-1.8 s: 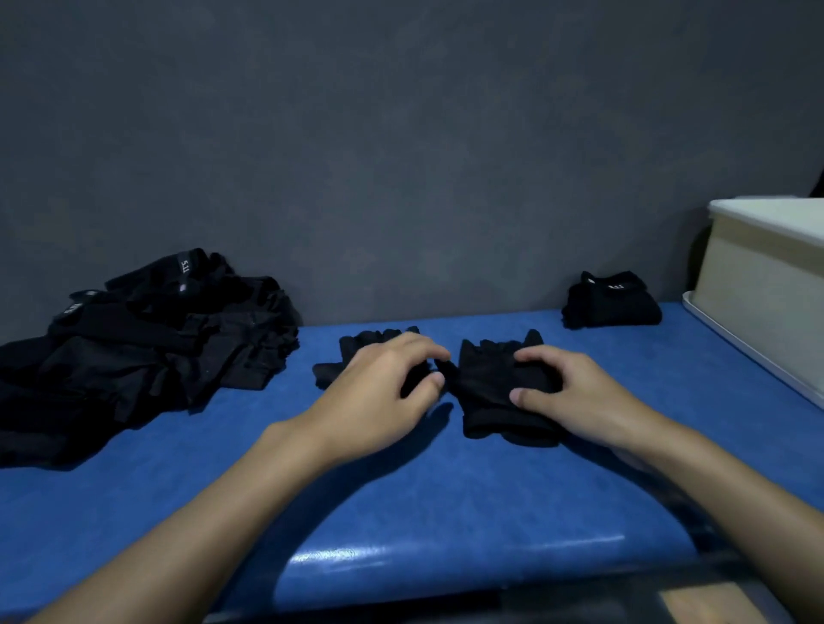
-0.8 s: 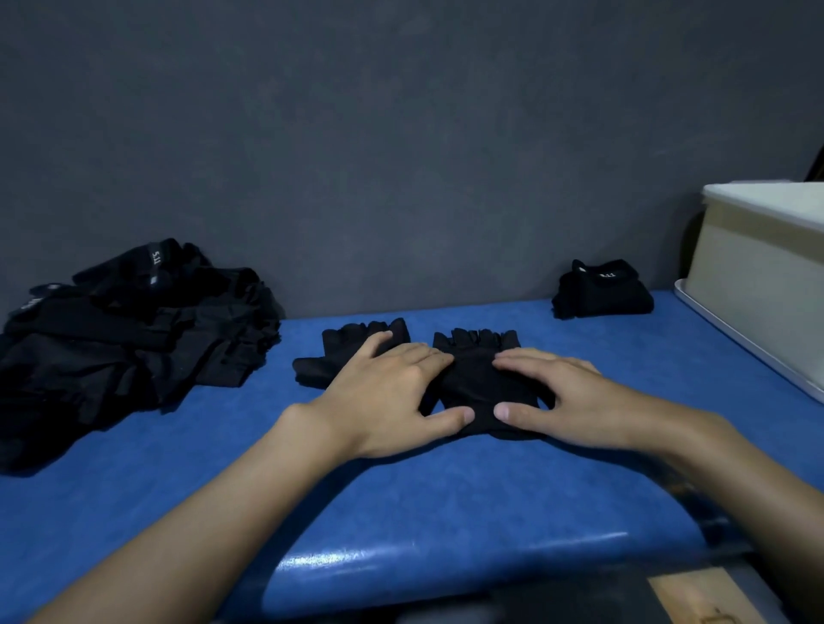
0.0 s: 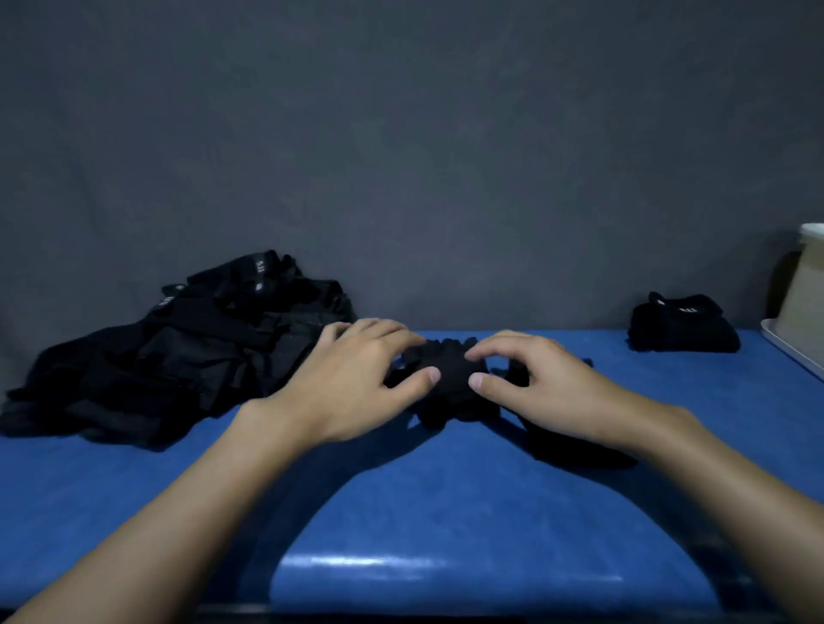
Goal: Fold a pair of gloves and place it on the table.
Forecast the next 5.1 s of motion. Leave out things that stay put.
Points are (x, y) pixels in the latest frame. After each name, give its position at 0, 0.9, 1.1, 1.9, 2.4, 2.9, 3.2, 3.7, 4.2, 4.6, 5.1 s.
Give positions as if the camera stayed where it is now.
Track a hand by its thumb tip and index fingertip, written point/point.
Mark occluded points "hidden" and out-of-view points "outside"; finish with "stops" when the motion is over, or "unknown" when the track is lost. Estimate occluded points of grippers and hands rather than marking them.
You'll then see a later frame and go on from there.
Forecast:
black fingerless glove: (448, 380) (508, 393) stops
black fingerless glove: (255, 296) (249, 316) (252, 314) (348, 296) (457, 338) (576, 354) (580, 374) (572, 390) (572, 396) (575, 392) (568, 399)
left hand: (436, 368)/(429, 339) (227, 310)/(223, 282) (227, 305)/(224, 274) (305, 271)/(304, 241) (439, 278)/(437, 302) (551, 283)/(543, 285) (551, 332)/(535, 316) (551, 374)/(553, 362) (542, 376)/(545, 363) (534, 371)/(561, 353) (548, 384)/(547, 370)
right hand: (466, 376)/(458, 356) (237, 310)/(239, 294) (250, 289)/(245, 291) (366, 216)/(354, 219) (498, 255)/(473, 268) (624, 317)/(658, 316) (612, 361)/(609, 343) (592, 370)/(587, 374) (594, 388)/(595, 378) (601, 391)/(608, 379) (599, 397)/(597, 384)

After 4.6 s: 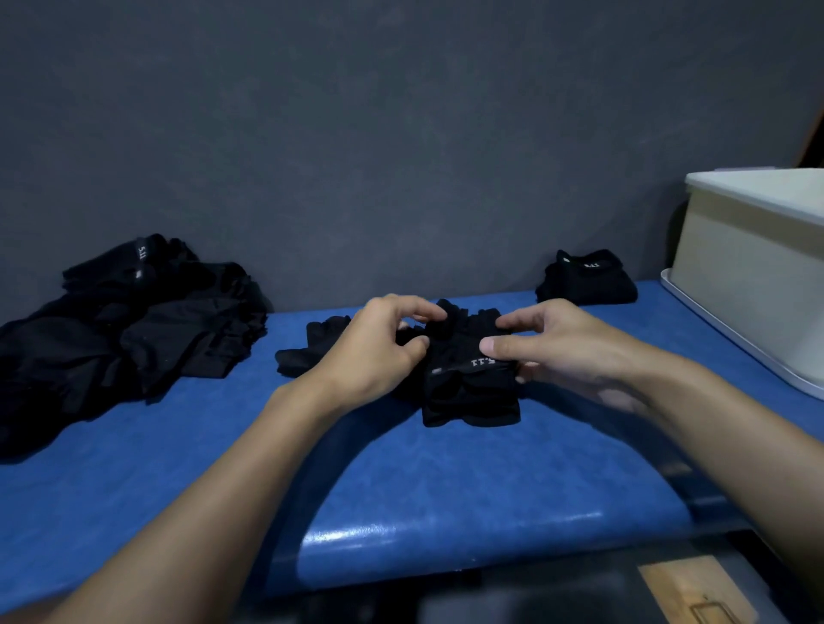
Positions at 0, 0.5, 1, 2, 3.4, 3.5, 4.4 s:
left hand: (422, 336)/(447, 316) (436, 348)/(441, 334) (436, 345)/(427, 315) (422, 340)/(433, 329) (444, 376)/(430, 343) (446, 376)/(429, 345) (456, 382)/(442, 336)
right hand: (476, 349)/(485, 337) (481, 355)/(487, 343) (477, 348)/(469, 330) (489, 351)/(484, 357) (475, 384)/(473, 337) (472, 386)/(469, 338) (470, 362)/(471, 336)

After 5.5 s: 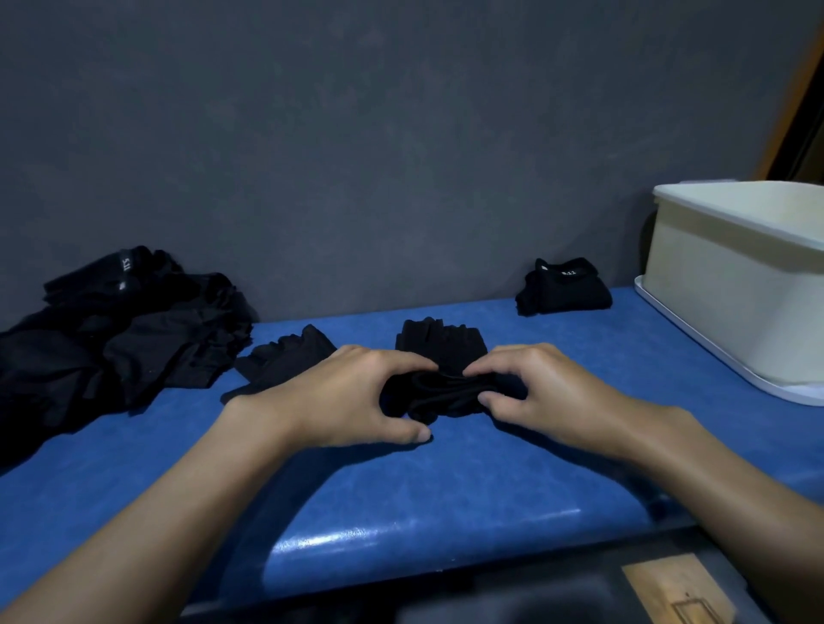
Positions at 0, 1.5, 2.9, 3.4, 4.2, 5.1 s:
black fingerless glove: (448, 399) (444, 349) (598, 316) (602, 309) (552, 310) (552, 310)
black fingerless glove: (281, 360) (281, 360) (281, 360) (281, 360) (281, 360) (334, 375)
left hand: (431, 426)/(443, 365) (425, 350)/(416, 307) (586, 334)/(567, 305) (592, 325)/(570, 298) (500, 323)/(483, 301) (295, 392)/(295, 369)
right hand: (478, 394)/(456, 374) (458, 331)/(466, 329) (607, 339)/(613, 314) (612, 330)/(617, 304) (527, 308)/(532, 281) (296, 401)/(309, 386)

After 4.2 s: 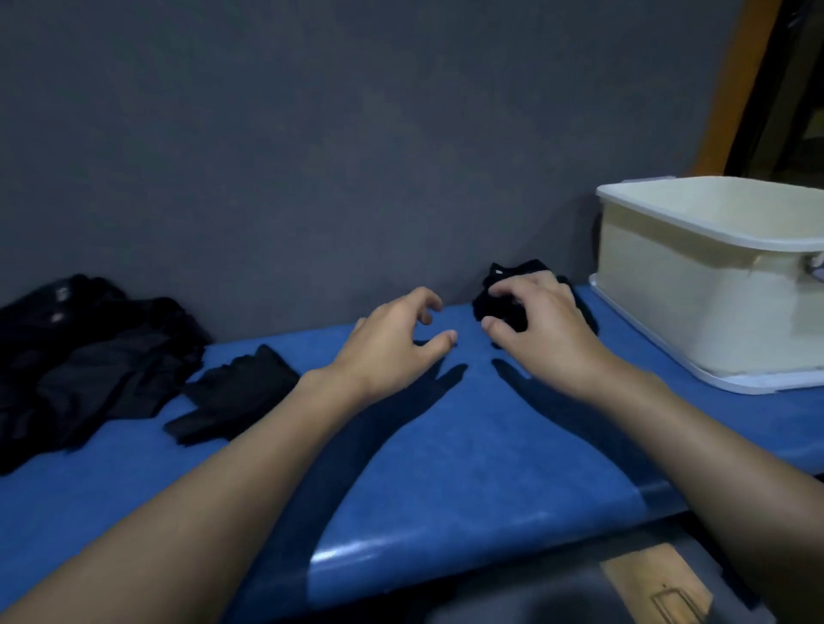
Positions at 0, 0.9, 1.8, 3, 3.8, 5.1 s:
black fingerless glove: (238, 392) (297, 391) (328, 426) stops
black fingerless glove: hidden (138, 366) (138, 366) (220, 333) (277, 349) (287, 384)
left hand: (456, 332)/(441, 310) (252, 413)/(255, 388) (78, 370)/(89, 342) (151, 296)/(153, 307) (228, 334)/(237, 299) (250, 377)/(256, 353)
right hand: (482, 315)/(488, 288) (247, 424)/(264, 406) (142, 350)/(152, 328) (237, 240)/(232, 267) (289, 342)/(294, 300) (294, 379)/(303, 360)

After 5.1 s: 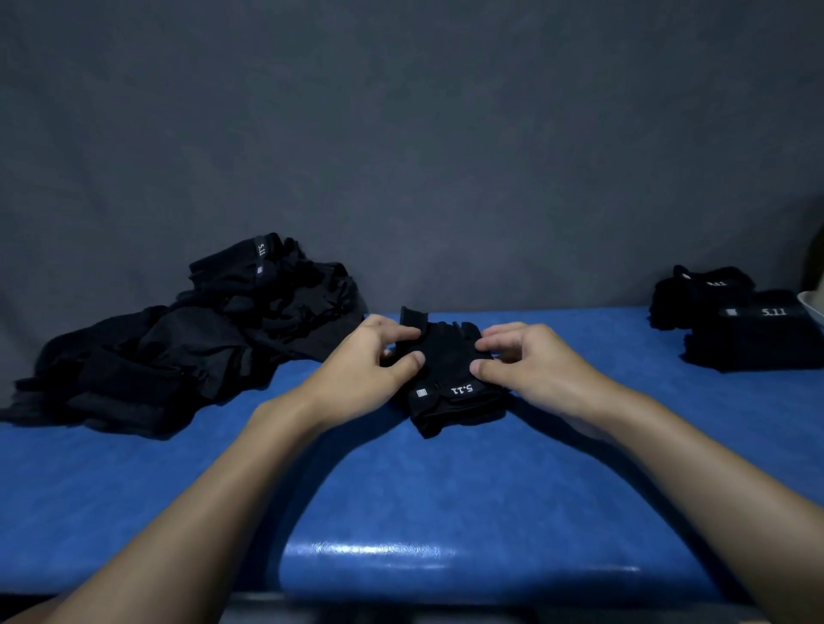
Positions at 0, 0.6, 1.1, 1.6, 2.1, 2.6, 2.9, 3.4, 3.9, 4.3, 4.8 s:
black fingerless glove: (461, 414) (461, 414) (461, 414) (461, 414) (461, 414) (461, 414) (457, 414) (451, 397) (455, 364) (456, 357) (455, 354)
left hand: (420, 353)/(419, 329) (412, 347)/(416, 328) (432, 376)/(422, 340) (424, 383)/(417, 341) (446, 384)/(441, 348) (442, 379)/(441, 346) (438, 393)/(448, 367) (441, 443)/(449, 357) (427, 368)/(436, 352) (430, 341)/(427, 326) (421, 353)/(415, 314)
right hand: (467, 361)/(468, 343) (474, 351)/(467, 347) (473, 363)/(461, 364) (464, 396)/(452, 360) (465, 374)/(456, 343) (471, 362)/(463, 331) (492, 415)/(481, 389) (492, 387)/(482, 387) (484, 368)/(483, 361) (481, 344)/(490, 360) (471, 339)/(488, 352)

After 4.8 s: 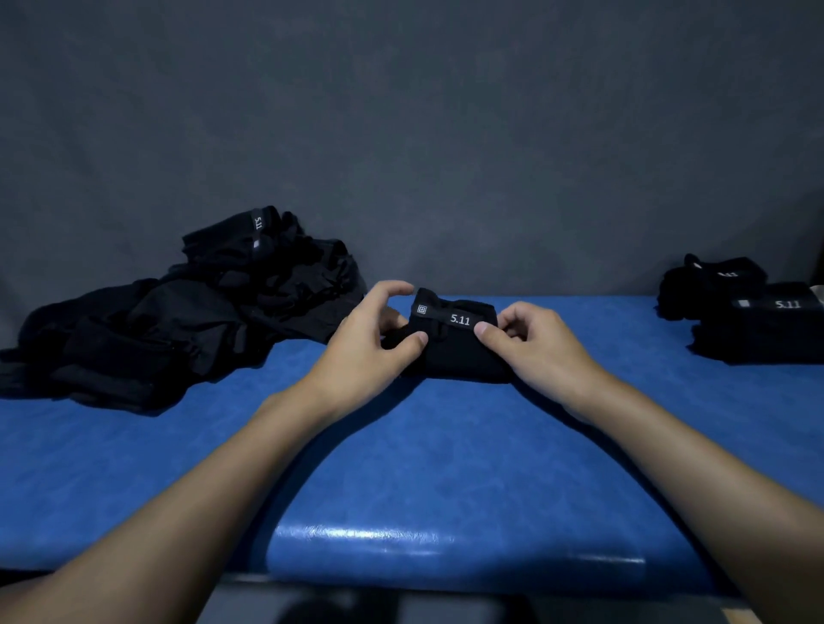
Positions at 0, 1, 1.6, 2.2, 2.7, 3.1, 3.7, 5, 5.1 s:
black fingerless glove: (456, 338) (500, 357) (783, 404) outside outside outside outside hidden hidden
left hand: (422, 336)/(416, 295) (457, 372)/(463, 323) (720, 416)/(698, 362) outside/(795, 350) outside/(806, 342) outside/(792, 323) (486, 339)/(477, 319) (257, 283)/(261, 255) (255, 282)/(261, 256)
right hand: (475, 323)/(491, 338) (511, 391)/(505, 323) (770, 442)/(758, 360) outside outside outside (538, 350)/(538, 316) (254, 236)/(266, 227) (250, 243)/(269, 239)

